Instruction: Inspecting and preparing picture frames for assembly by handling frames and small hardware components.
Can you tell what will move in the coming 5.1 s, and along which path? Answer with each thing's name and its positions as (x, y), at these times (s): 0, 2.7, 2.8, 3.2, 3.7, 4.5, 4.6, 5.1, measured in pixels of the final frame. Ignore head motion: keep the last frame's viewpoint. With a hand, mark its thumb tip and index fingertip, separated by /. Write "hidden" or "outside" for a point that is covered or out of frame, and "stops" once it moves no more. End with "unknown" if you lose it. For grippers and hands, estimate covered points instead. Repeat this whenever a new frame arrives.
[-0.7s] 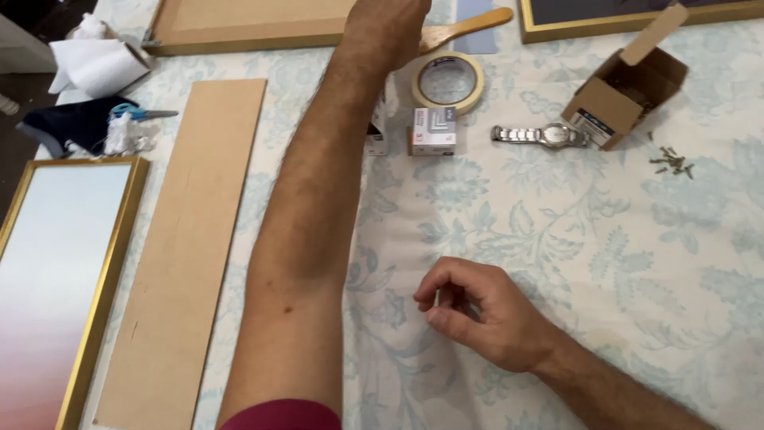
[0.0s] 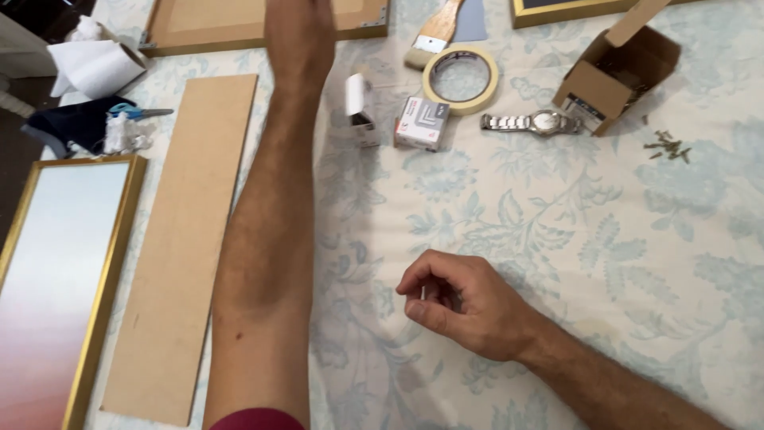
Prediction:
right hand: (408, 304)/(405, 296) outside outside outside outside outside outside outside/(378, 8)

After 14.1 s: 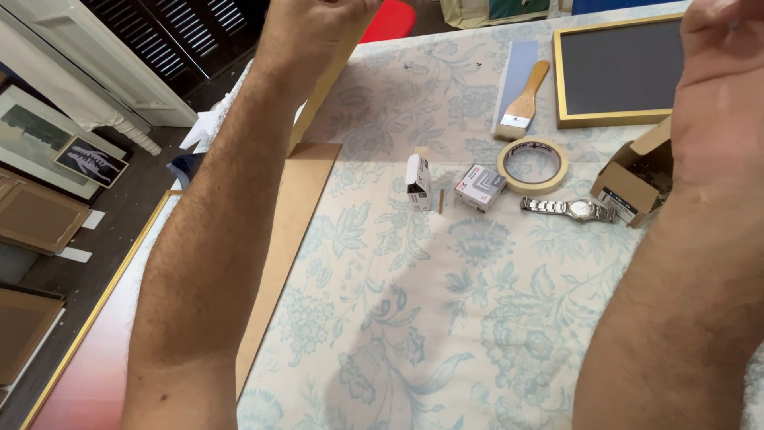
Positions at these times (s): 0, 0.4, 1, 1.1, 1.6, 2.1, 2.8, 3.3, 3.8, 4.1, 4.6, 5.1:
gold picture frame with brown backing: (328, 78) (320, 114) (266, 349) outside hidden hidden hidden outside outside outside outside outside

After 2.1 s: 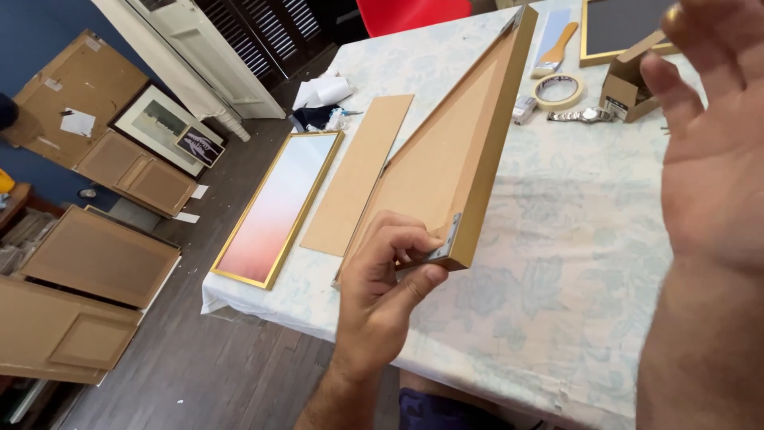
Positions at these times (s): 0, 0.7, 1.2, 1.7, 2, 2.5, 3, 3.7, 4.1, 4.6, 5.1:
gold picture frame with brown backing: (444, 167) (407, 165) (480, 256) (483, 275) (515, 278) (552, 278) (539, 278) (449, 274) (312, 286) (270, 308) (276, 315)
left hand: (441, 264)/(434, 248) (404, 266)/(394, 252) (520, 390)/(520, 375) (558, 429)/(555, 418) outside/(575, 411) (593, 387)/(597, 382) (596, 429)/(594, 376) (491, 403)/(505, 348) (369, 398)/(318, 317) (344, 425)/(305, 324) (352, 425)/(308, 330)
right hand: outside (694, 175)/(581, 106) outside outside outside outside outside outside outside/(388, 367) outside/(349, 366) outside/(342, 389)

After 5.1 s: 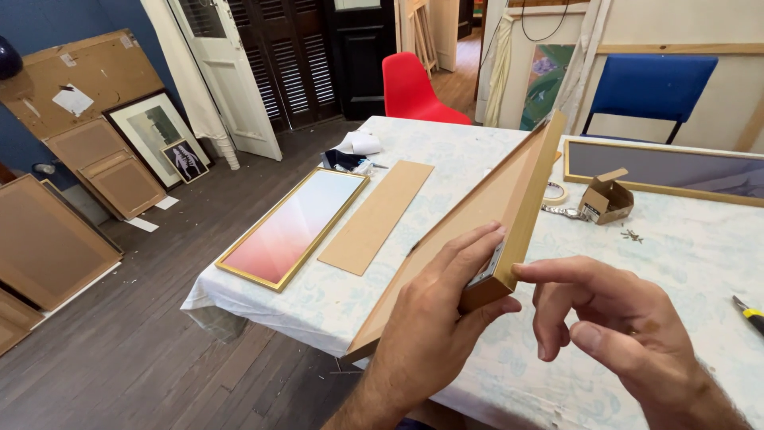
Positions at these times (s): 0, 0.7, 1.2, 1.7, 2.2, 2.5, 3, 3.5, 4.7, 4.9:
right hand: (571, 324)/(522, 270) (541, 344)/(516, 272) (539, 381)/(516, 306) (547, 343)/(522, 278) (537, 341)/(537, 270) (523, 351)/(523, 285) (524, 351)/(526, 281) (524, 337)/(524, 267) (545, 363)/(603, 253) (535, 410)/(597, 287)

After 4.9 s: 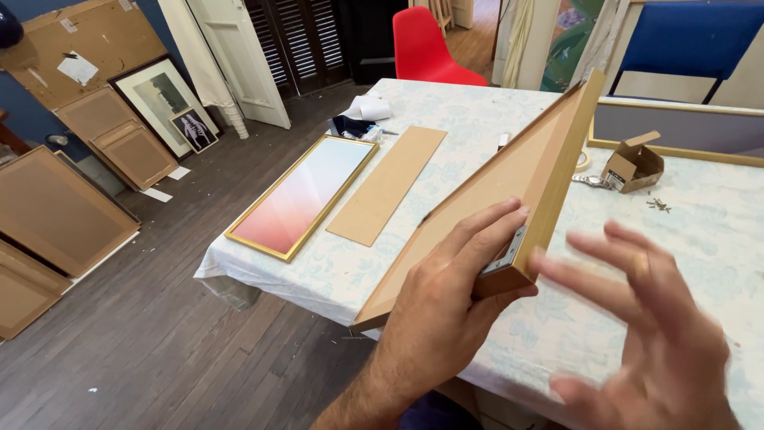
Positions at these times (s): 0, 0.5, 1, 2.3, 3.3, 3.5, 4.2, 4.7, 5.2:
gold picture frame with brown backing: (501, 191) (504, 190) (502, 193) (505, 196) (510, 195) (507, 196) (509, 196) (511, 197) (488, 216)
left hand: (531, 287)/(525, 211) (513, 281)/(526, 213) (532, 292)/(526, 215) (534, 296)/(532, 217) (535, 294)/(533, 219) (535, 297)/(531, 220) (537, 297)/(535, 222) (539, 296)/(536, 222) (546, 301)/(545, 227)
right hand: (556, 398)/(640, 269) (563, 415)/(634, 303) (584, 369)/(717, 281) (579, 363)/(700, 299) (551, 386)/(655, 329) (610, 386)/(661, 317) (592, 364)/(585, 268) outside/(713, 238) outside/(518, 91)

